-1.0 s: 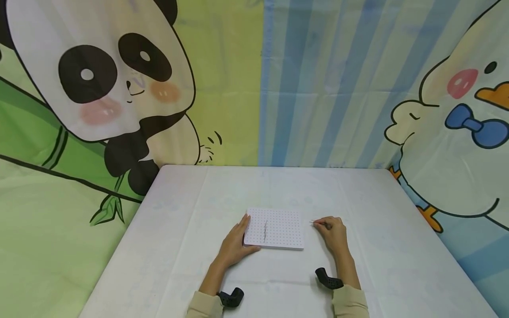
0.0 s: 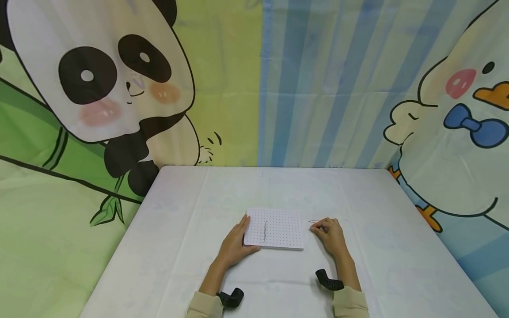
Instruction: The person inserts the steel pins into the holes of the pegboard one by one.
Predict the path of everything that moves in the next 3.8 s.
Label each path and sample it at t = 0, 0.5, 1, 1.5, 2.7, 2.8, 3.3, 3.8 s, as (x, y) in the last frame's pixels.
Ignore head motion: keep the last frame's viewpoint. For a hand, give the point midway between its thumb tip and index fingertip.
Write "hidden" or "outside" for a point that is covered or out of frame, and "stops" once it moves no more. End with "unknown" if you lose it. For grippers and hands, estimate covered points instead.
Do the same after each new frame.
thin steel pin: (314, 227) (297, 224) (275, 218) (266, 221) stops
right hand: (310, 230) (292, 225) (274, 216) (267, 218) (268, 220) (271, 220) (302, 216) (313, 221)

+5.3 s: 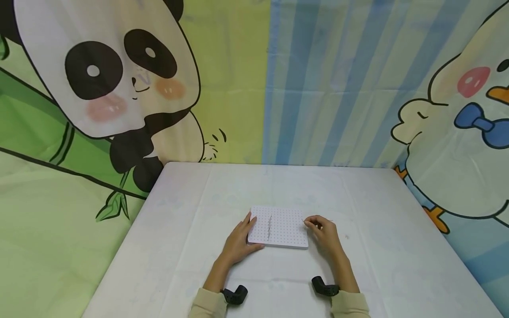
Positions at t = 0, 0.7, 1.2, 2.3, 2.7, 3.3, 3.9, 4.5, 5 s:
thin steel pin: (309, 223) (284, 215) (271, 217) stops
thin steel pin: (324, 220) (324, 220) (324, 220) (324, 220) (324, 220) (324, 220) (325, 219) (325, 220) (311, 216)
right hand: (304, 223) (285, 213) (273, 213) (271, 219) (281, 219) (320, 216) (319, 220) (319, 221) (306, 217)

